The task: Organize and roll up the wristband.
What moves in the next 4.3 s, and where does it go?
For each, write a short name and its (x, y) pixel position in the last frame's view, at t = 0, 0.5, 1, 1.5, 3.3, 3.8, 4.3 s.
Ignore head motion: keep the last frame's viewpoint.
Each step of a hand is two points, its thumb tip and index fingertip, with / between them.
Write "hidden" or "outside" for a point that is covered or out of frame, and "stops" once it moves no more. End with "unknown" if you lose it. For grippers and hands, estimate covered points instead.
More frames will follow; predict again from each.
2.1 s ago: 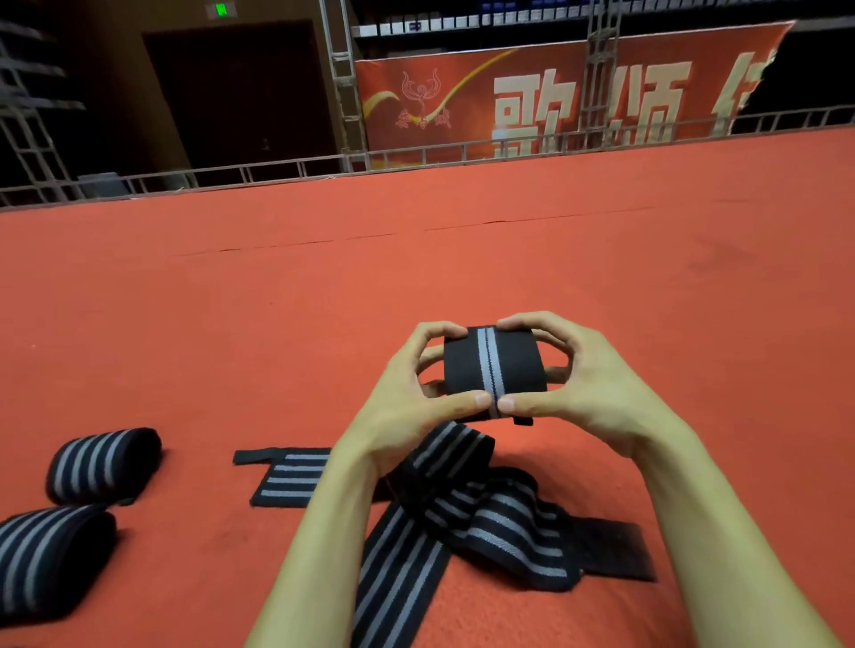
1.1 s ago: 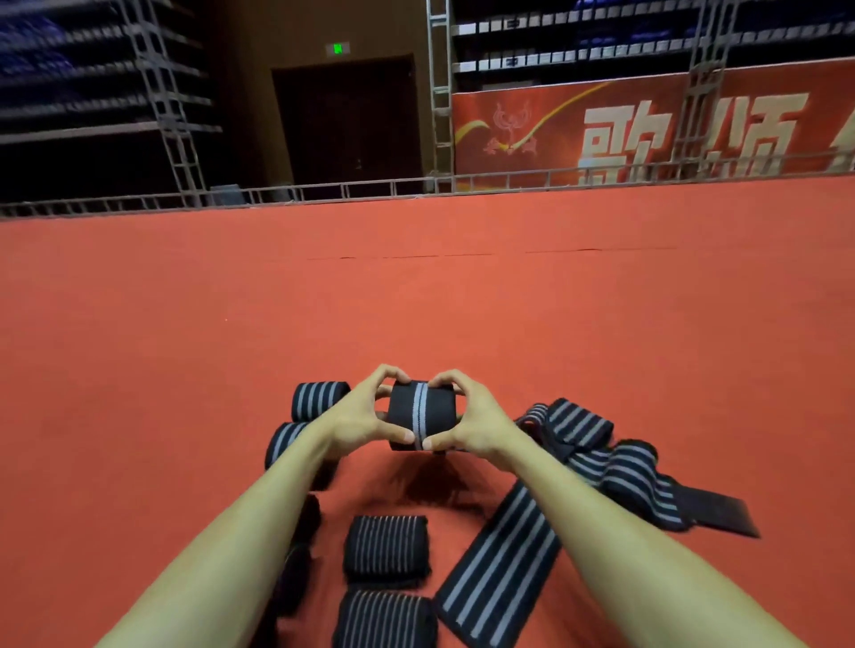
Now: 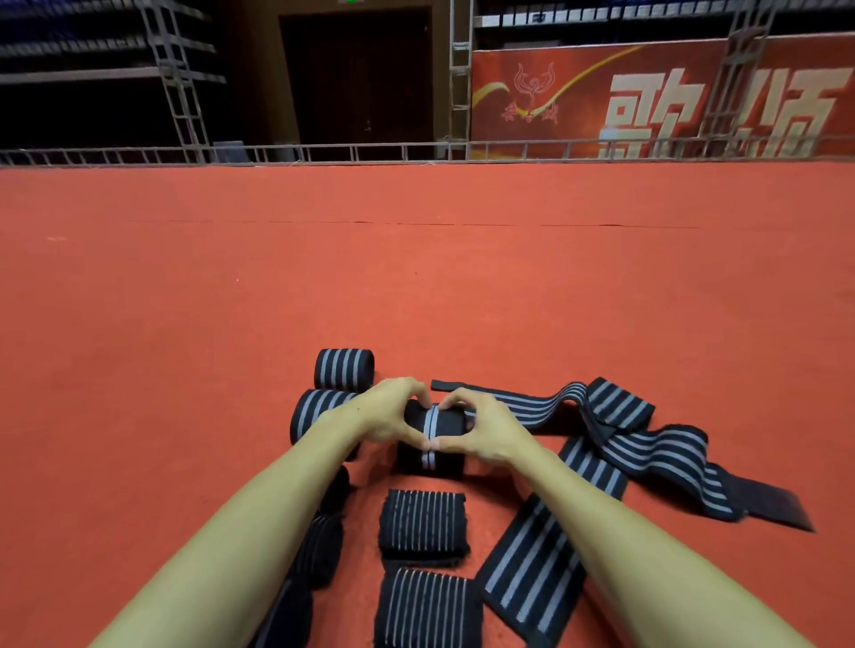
rolled black wristband with double center stripe: (432, 441) (462, 446) stops
black and gray striped wristband with long Velcro tab: (617, 445) (617, 445) (617, 445) (629, 458) (788, 370) (748, 383) (701, 449)
left hand: (431, 444)/(429, 403) (455, 412)/(450, 384) (609, 411)/(604, 392) (627, 430)/(630, 413) unknown
right hand: (426, 444)/(439, 410) (460, 420)/(469, 393) (645, 425)/(655, 406) (652, 439)/(655, 422) outside outside (776, 423)/(768, 396)

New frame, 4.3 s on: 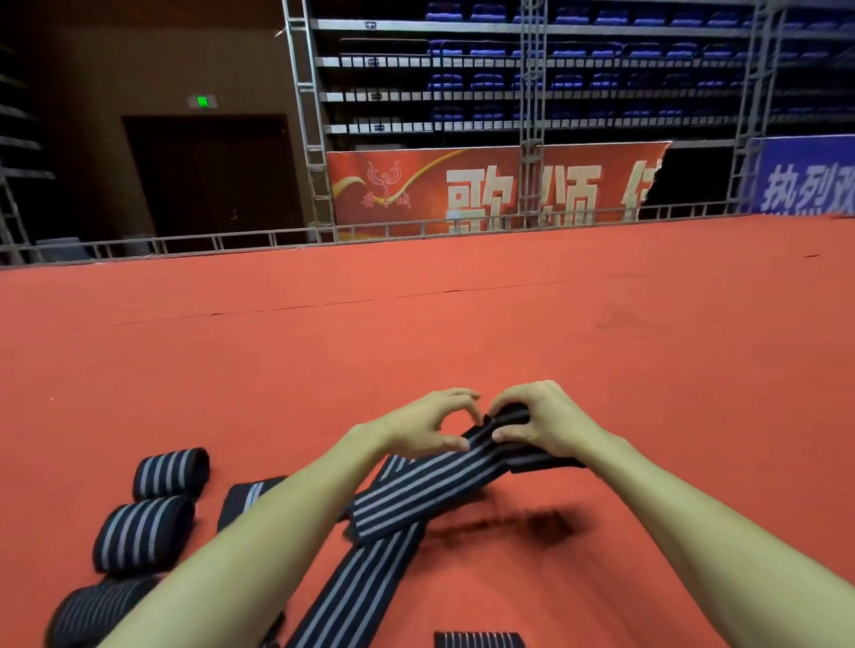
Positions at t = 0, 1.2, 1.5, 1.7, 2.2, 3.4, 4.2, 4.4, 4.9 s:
black and gray striped wristband with long Velcro tab: (468, 466) (464, 451) (439, 446) (437, 445) (464, 431) (482, 385) (500, 360) (503, 361) (509, 419)
left hand: (469, 444)/(471, 401) (460, 413)/(453, 401) (439, 393)/(433, 385) (438, 394)/(450, 380) (448, 355)/(464, 335) (458, 355)/(467, 283) (465, 418)/(483, 369) (480, 425)/(487, 386) (489, 477)/(496, 432)
right hand: (494, 434)/(489, 416) (471, 405)/(470, 393) (478, 402)/(467, 376) (479, 391)/(466, 372) (471, 347)/(477, 330) (477, 257)/(478, 209) (502, 242)/(511, 196) (506, 240)/(517, 192) (508, 327)/(512, 291)

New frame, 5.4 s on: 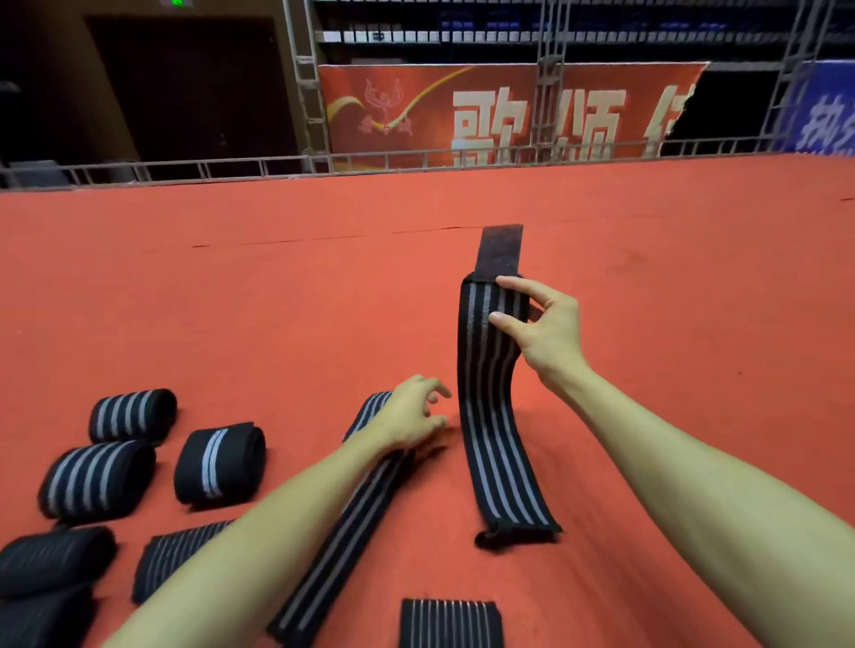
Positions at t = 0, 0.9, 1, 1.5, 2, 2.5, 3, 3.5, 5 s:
black and gray striped wristband with long Velcro tab: (488, 394) (476, 412) (475, 412) (475, 421) (479, 426) (478, 429) (479, 413) (488, 392) (487, 402)
black and gray striped wristband with black Velcro patch: (371, 489) (371, 489) (371, 489) (367, 489) (368, 490) (369, 489) (399, 452) (402, 428) (411, 427)
left hand: (444, 418)/(446, 396) (371, 453)/(375, 428) (370, 449)/(374, 426) (371, 456)/(376, 428) (374, 459)/(381, 434) (375, 450)/(383, 429) (407, 372)/(405, 345) (414, 295)/(406, 266) (434, 314)/(416, 272)
right hand: (490, 317)/(496, 278) (465, 360)/(467, 321) (462, 363)/(464, 326) (464, 378)/(464, 341) (469, 386)/(470, 349) (465, 391)/(464, 354) (470, 356)/(474, 323) (459, 295)/(485, 253) (464, 328)/(474, 259)

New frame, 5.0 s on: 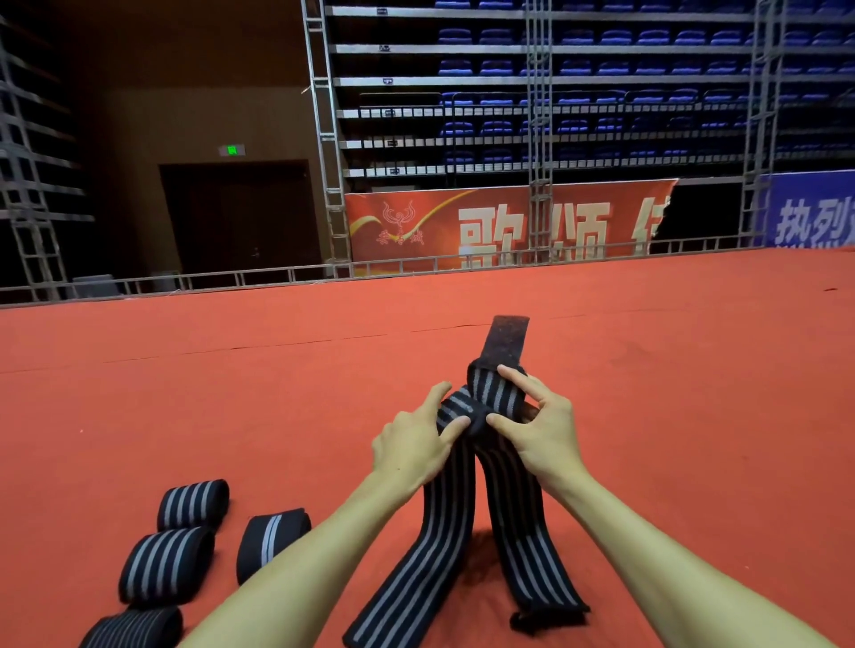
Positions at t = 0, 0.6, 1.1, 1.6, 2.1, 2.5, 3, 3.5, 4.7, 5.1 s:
black and gray striped wristband with long Velcro tab: (512, 481) (513, 481) (513, 484) (513, 486) (506, 488) (501, 482) (494, 434) (486, 366) (461, 348) (450, 356)
black and gray striped wristband with black Velcro patch: (448, 508) (456, 506) (456, 505) (447, 506) (443, 508) (431, 507) (402, 465) (405, 376) (449, 355) (443, 365)
left hand: (464, 408)/(447, 375) (467, 427)/(478, 404) (476, 442)/(474, 405) (471, 441)/(465, 413) (467, 438)/(468, 419) (441, 420)/(439, 419) (419, 313)/(418, 319) (399, 224)/(401, 222) (413, 220)/(410, 192) (432, 231)/(434, 204)
right hand: (488, 419)/(493, 366) (489, 421)/(499, 368) (490, 428)/(495, 372) (484, 435)/(488, 378) (482, 414)/(482, 380) (505, 398)/(509, 372) (483, 332)/(479, 311) (471, 245)/(469, 215) (430, 210)/(435, 197) (445, 207)/(447, 204)

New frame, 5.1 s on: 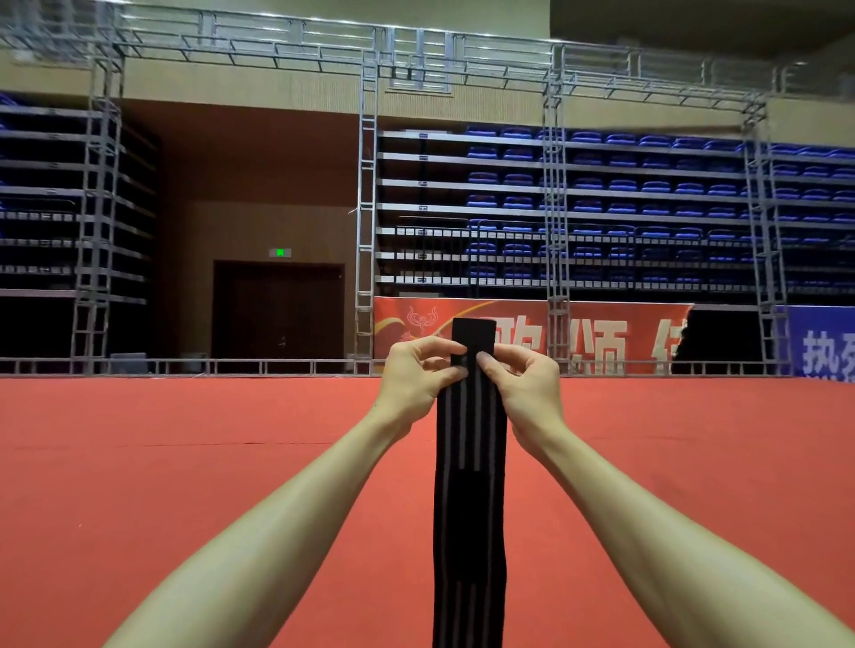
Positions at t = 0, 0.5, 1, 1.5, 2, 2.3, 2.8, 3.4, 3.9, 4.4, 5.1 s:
black and gray striped wristband with long Velcro tab: (474, 501) (490, 523) (485, 529) (486, 533) (486, 540) (491, 550) (486, 549) (478, 550) (464, 527) (469, 501) (476, 489)
black and gray striped wristband with black Velcro patch: (469, 514) (488, 537) (482, 543) (485, 547) (485, 554) (490, 565) (485, 563) (474, 558) (462, 530) (466, 502) (473, 489)
left hand: (463, 374)/(467, 353) (456, 357)/(459, 347) (454, 360)/(450, 349) (465, 363)/(459, 338) (465, 364)/(470, 362) (465, 359)/(471, 366) (460, 366)/(461, 356) (459, 395)/(451, 368) (471, 423)/(465, 355) (482, 477)/(464, 393) (499, 517)/(464, 424)
right hand: (477, 354)/(478, 350) (483, 361)/(479, 361) (483, 363)/(490, 355) (485, 358)/(484, 366) (482, 353)/(488, 380) (483, 356)/(497, 388) (473, 379)/(467, 372) (458, 407)/(461, 365) (470, 376)/(468, 331) (478, 358)/(474, 310) (484, 341)/(481, 293)

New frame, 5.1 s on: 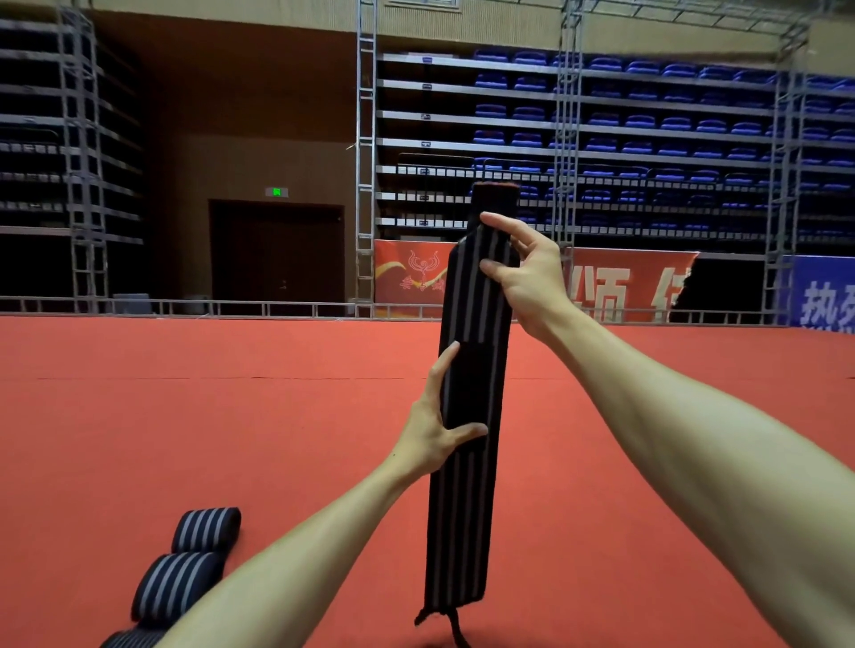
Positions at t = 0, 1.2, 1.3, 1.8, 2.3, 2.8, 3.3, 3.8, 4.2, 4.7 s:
black and gray striped wristband with long Velcro tab: (469, 401) (475, 396) (476, 396) (472, 394) (474, 384) (481, 377) (474, 384) (472, 435) (458, 448) (455, 449)
black and gray striped wristband with black Velcro patch: (466, 401) (472, 396) (473, 396) (470, 394) (472, 383) (478, 377) (472, 384) (468, 435) (453, 448) (451, 449)
left hand: (489, 426)/(460, 344) (466, 498)/(465, 418) (465, 500)/(466, 420) (438, 502)/(460, 425) (431, 504)/(449, 424) (425, 524)/(445, 443) (438, 516)/(449, 442) (477, 371)/(472, 328) (487, 329)/(463, 302) (482, 329)/(463, 294)
right hand: (482, 267)/(480, 218) (489, 265)/(489, 219) (492, 268)/(491, 222) (493, 271)/(493, 223) (501, 263)/(503, 216) (512, 255)/(516, 209) (498, 265)/(502, 218) (480, 312)/(477, 270) (478, 317)/(472, 275) (467, 314)/(470, 264)

